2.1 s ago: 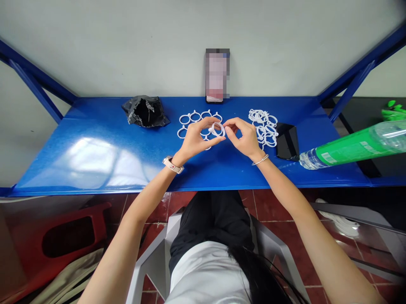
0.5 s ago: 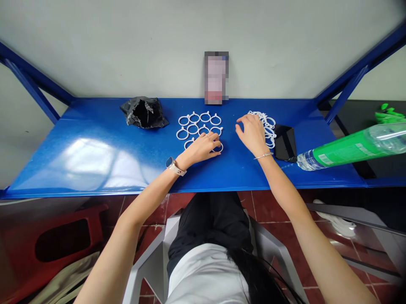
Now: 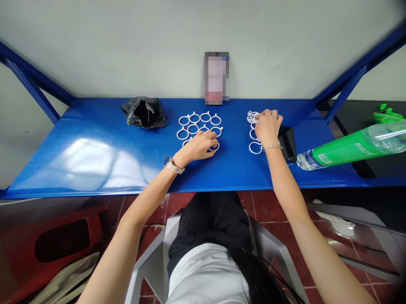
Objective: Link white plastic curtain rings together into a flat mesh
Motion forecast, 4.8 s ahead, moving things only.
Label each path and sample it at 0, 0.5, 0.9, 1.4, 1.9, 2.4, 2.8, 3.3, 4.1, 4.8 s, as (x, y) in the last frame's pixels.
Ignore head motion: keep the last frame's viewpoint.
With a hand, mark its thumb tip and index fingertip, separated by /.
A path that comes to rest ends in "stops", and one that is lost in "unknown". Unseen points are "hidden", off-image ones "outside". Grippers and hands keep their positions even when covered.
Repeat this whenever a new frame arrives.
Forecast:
white plastic curtain ring: hidden hidden (223, 123) (215, 130) (216, 129) (217, 126) (217, 127) (216, 132) (217, 136) (218, 129)
left hand: (214, 149)/(214, 149) (209, 150)/(209, 150) (218, 141)/(220, 130) (218, 136)/(218, 121) (216, 136)/(220, 121) (219, 134)/(218, 116) (216, 135)/(219, 120) (220, 140)/(223, 128) (220, 143)/(226, 130) (221, 138)/(222, 121)
right hand: (258, 118)/(254, 121) (260, 112)/(257, 118) (225, 128)/(228, 128) (219, 135)/(222, 129) (221, 129)/(221, 124) (225, 127)/(225, 122) (222, 131)/(222, 127) (217, 137)/(217, 132) (215, 141)/(215, 136) (222, 133)/(220, 127)

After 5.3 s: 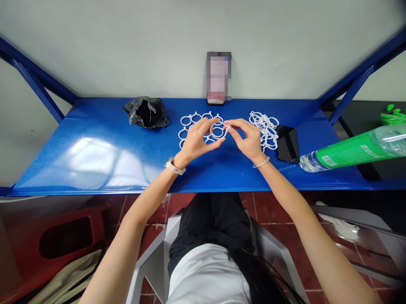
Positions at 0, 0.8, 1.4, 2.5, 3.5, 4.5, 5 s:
left hand: (223, 137)/(220, 121) (226, 139)/(222, 123) (223, 137)/(221, 119) (224, 139)/(224, 113) (225, 140)/(222, 120) stops
right hand: (228, 129)/(221, 125) (228, 129)/(225, 128) (228, 129)/(224, 122) (227, 127)/(225, 125) (226, 129)/(225, 129) (227, 128)/(227, 132) (226, 127)/(226, 126)

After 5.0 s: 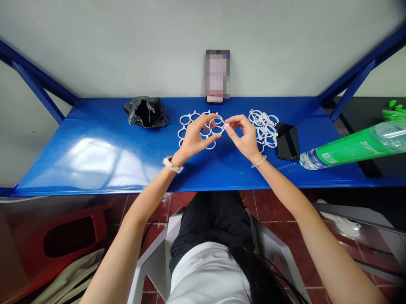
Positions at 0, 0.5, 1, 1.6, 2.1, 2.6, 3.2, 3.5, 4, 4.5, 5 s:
white plastic curtain ring: (217, 126) (217, 125) (217, 126) (217, 127) (217, 131) (220, 134) (220, 131) (227, 141) (225, 136) (222, 143) hidden
left hand: (224, 136)/(221, 118) (222, 134)/(222, 116) (223, 135)/(223, 117) (223, 137)/(222, 119) (221, 138)/(221, 124) (227, 140)/(223, 131) (227, 139)/(221, 124) (221, 144)/(221, 132) (213, 140)/(214, 136) (222, 144)/(226, 136) (225, 149)/(230, 142)
right hand: (225, 126)/(225, 124) (224, 126)/(225, 124) (227, 128)/(227, 128) (227, 129)/(226, 129) (224, 129)/(223, 130) (217, 138)/(215, 135) (223, 128)/(223, 126) (228, 135)/(223, 136) (227, 136)/(222, 137) (231, 132)/(228, 135) (262, 116)/(264, 118)

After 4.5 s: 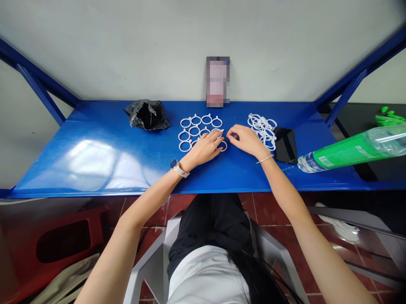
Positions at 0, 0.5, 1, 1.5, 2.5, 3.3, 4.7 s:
white plastic curtain ring: (221, 146) hidden hidden hidden hidden (209, 142) hidden
white plastic curtain ring: hidden hidden hidden (258, 123) (222, 141) (212, 127) (218, 131)
white plastic curtain ring: hidden hidden (271, 114) (258, 113) (229, 130) (232, 137) hidden
left hand: (221, 147)/(225, 139) (225, 152)/(230, 145) (214, 146)/(223, 142) (217, 145)/(222, 140) (226, 134)/(220, 140) (212, 121)/(207, 131) (226, 143)/(224, 119)
right hand: (230, 135)/(228, 138) (261, 120)/(262, 122) (269, 107)/(267, 114) (261, 106)/(258, 112) (232, 121)/(233, 127) (229, 129)/(228, 135) (225, 131)/(223, 132)

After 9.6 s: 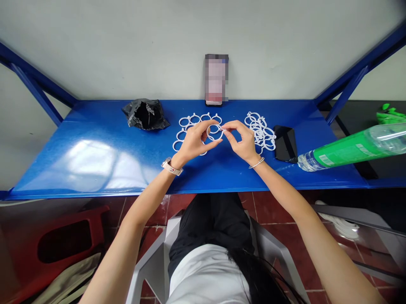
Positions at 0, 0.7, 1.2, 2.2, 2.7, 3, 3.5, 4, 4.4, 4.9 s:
left hand: (223, 139)/(218, 124) (225, 141)/(222, 125) (224, 141)/(222, 125) (223, 139)/(222, 117) (222, 138)/(221, 114) (222, 139)/(222, 115) (224, 141)/(221, 120) (225, 146)/(218, 126) stops

